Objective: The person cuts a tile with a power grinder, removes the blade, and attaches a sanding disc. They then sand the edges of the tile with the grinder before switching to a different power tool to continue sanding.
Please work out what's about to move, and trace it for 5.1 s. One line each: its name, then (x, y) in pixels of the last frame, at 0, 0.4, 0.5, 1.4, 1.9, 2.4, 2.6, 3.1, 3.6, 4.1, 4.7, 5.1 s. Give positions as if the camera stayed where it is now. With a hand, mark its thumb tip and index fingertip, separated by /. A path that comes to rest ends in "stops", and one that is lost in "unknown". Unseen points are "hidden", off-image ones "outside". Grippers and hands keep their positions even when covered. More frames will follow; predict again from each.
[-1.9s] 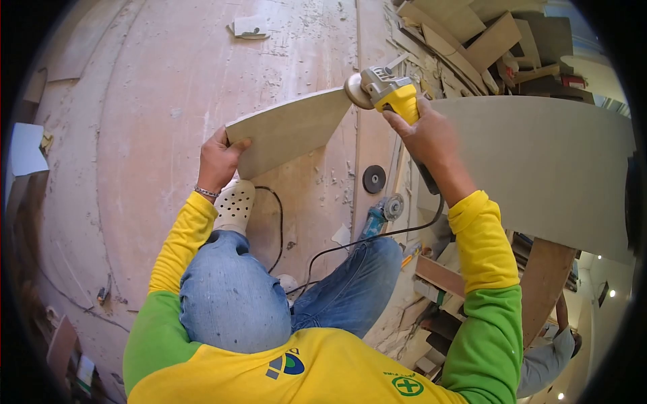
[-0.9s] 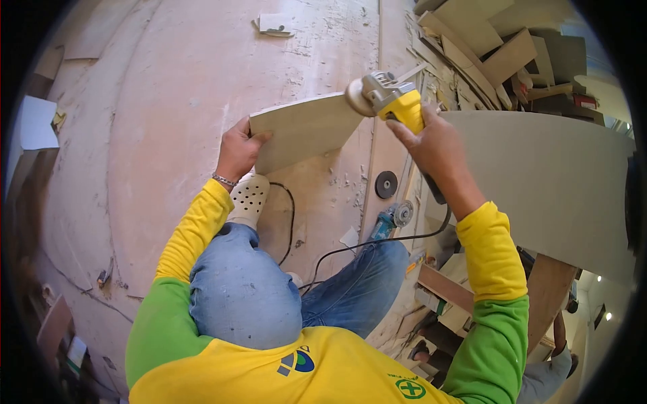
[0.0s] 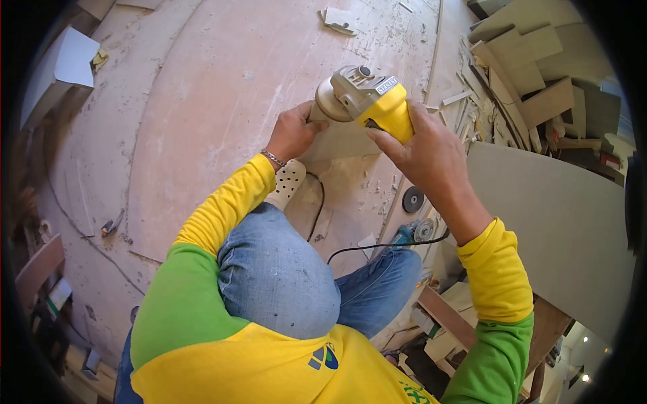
square beige tile: (346, 139) (346, 139) (346, 139) (346, 137) (346, 136) (358, 118) (346, 109) (344, 109) (344, 111) (334, 121) (335, 121) (343, 113)
yellow angle grinder: (390, 115) (394, 114) (392, 116) (393, 116) (396, 121) (468, 156) (454, 181) (444, 137) (431, 88) (354, 71) (357, 74) (413, 84)
right hand: (378, 134)/(410, 101) (381, 136)/(412, 100) (380, 137)/(412, 100) (379, 138)/(412, 101) (383, 140)/(417, 108) (467, 143)/(471, 150) (466, 168)/(455, 172) (441, 123)/(447, 132) (418, 87)/(442, 91) (344, 84)/(374, 72) (348, 89)/(379, 75) (397, 90)/(425, 88)

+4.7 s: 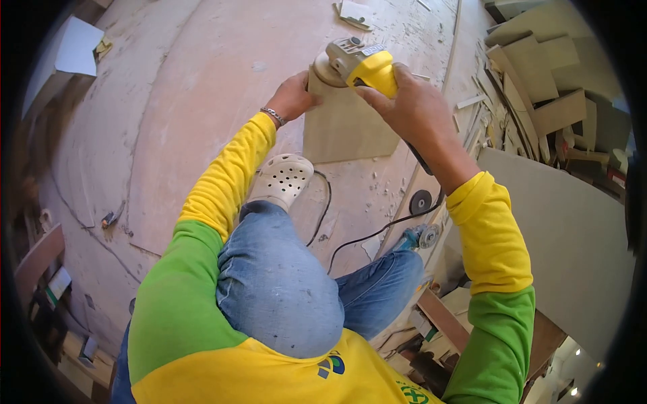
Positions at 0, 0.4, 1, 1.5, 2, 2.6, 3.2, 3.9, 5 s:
square beige tile: (348, 121) (357, 112) (354, 115) (362, 112) (362, 110) (363, 111) (367, 118) (364, 119) (355, 121)
yellow angle grinder: (376, 76) (433, 90) (409, 82) (453, 96) (470, 109) (470, 100) (470, 92) (432, 80) (386, 64)
right hand: (366, 92)/(400, 77) (417, 95)/(445, 94) (396, 94)/(427, 86) (439, 97)/(464, 100) (460, 101)/(477, 114) (457, 93)/(477, 106) (461, 94)/(481, 99) (421, 91)/(447, 87) (375, 80)/(407, 70)

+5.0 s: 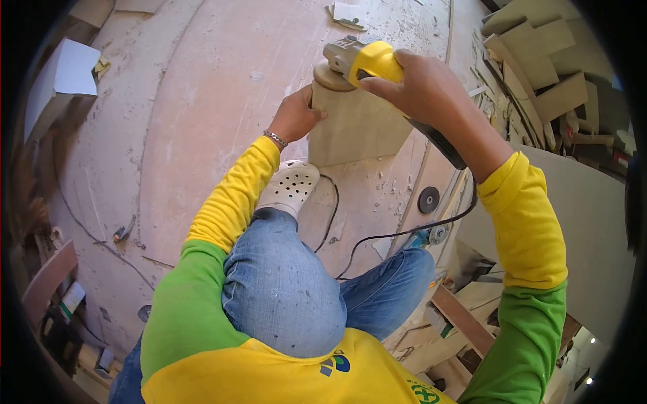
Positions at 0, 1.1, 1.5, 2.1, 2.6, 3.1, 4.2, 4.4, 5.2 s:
square beige tile: (356, 123) (361, 119) (367, 114) (356, 109) (360, 110) (369, 95) (326, 146) (337, 139) (359, 112)
yellow angle grinder: (379, 66) (427, 87) (474, 105) (435, 212) (443, 221) (444, 234) (442, 227) stops
left hand: (325, 114)/(322, 95) (321, 109)/(320, 90) (322, 106)/(322, 88) (314, 92)/(315, 80) (320, 86)/(318, 78) (401, 23)/(381, 31) (369, 120)/(362, 107) (340, 168)/(333, 179) (353, 113)/(358, 131)
right hand: (369, 83)/(401, 69) (414, 100)/(442, 84) (462, 105)/(484, 107) (456, 213)/(434, 205) (463, 231)/(437, 217) (466, 245)/(440, 228) (467, 236)/(440, 217) stops

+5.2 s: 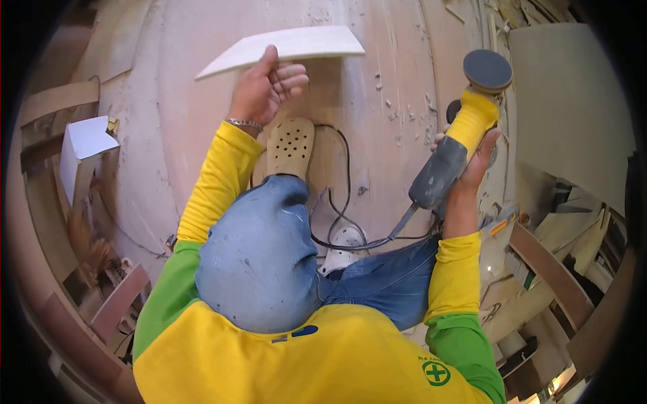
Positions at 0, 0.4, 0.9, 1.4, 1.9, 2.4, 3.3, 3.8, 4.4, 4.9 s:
square beige tile: (287, 44) (286, 41) (295, 67) (299, 78) (309, 79) (301, 71) (260, 35) (241, 3) (307, 1) (296, 37)
yellow angle grinder: (465, 131) (464, 135) (460, 125) (457, 118) (447, 124) (446, 127) (415, 101) (413, 100) (436, 100) (435, 90)
left hand: (269, 48)/(291, 62) (268, 40)/(290, 54) (281, 93)/(297, 103) (294, 120)/(304, 132) (299, 128)/(289, 119) (326, 123)/(342, 95) (270, 98)/(262, 67) (232, 43)/(218, 30) (257, 13)/(257, 6) (239, 71)/(237, 59)
right hand: (502, 134)/(457, 120) (505, 137)/(462, 118) (500, 126)/(455, 116) (493, 119)/(451, 110) (480, 113)/(444, 105) (478, 116)/(443, 112) (446, 87)/(407, 91) (450, 89)/(405, 90) (472, 96)/(429, 86) (471, 82)/(430, 76)

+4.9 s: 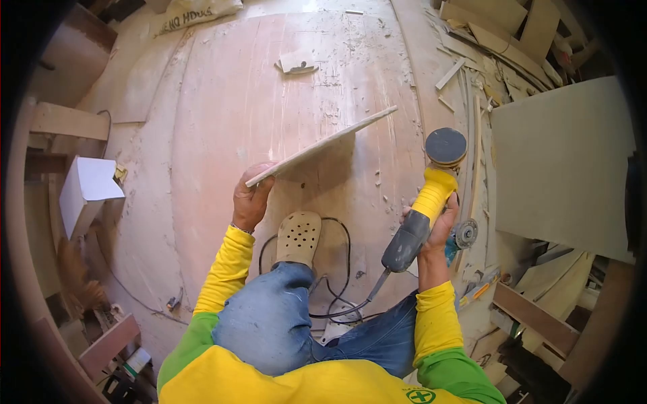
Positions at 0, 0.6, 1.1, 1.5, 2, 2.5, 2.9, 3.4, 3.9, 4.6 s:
square beige tile: (321, 151) (313, 149) (324, 156) (319, 164) (343, 133) (332, 133) (333, 132) (302, 158) (307, 153) (293, 150)
yellow angle grinder: (429, 202) (433, 233) (465, 272) (422, 213) (295, 167) (269, 156) (269, 155) (395, 146) (402, 171) (396, 190)
left hand: (271, 178)/(271, 167) (261, 176)/(251, 166) (272, 189)/(262, 185) (268, 186)/(259, 175) (265, 150)/(282, 142) (246, 140)/(275, 134) (241, 145)/(268, 136) (269, 191)/(264, 183) (277, 197)/(273, 192) (270, 192)/(262, 185)
right hand: (458, 193)/(426, 191) (470, 227)/(427, 213) (495, 271)/(466, 253) (449, 205)/(415, 189) (289, 185)/(280, 154) (256, 179)/(262, 148) (257, 178)/(268, 142) (377, 175)/(387, 137) (396, 202)/(402, 161) (386, 215)/(393, 181)

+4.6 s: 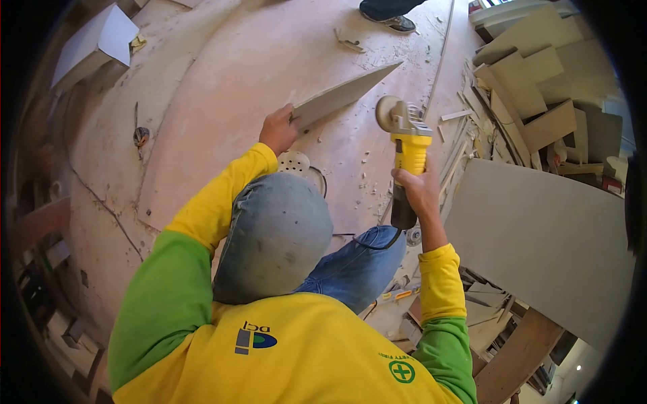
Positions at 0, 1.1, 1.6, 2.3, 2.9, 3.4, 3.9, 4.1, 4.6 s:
square beige tile: (339, 97) (339, 101) (327, 106) (324, 109) (323, 109) (313, 111) (364, 85) (366, 84) (371, 80)
yellow angle grinder: (409, 158) (404, 123) (388, 135) (381, 135) (382, 131) (369, 136) (357, 145) (356, 144) (362, 137)
right hand: (397, 170)/(407, 152) (392, 142)/(407, 116) (381, 153)/(396, 128) (371, 158)/(384, 131) (373, 152)/(387, 125) (361, 160)/(374, 131) (352, 168)/(368, 132) stops

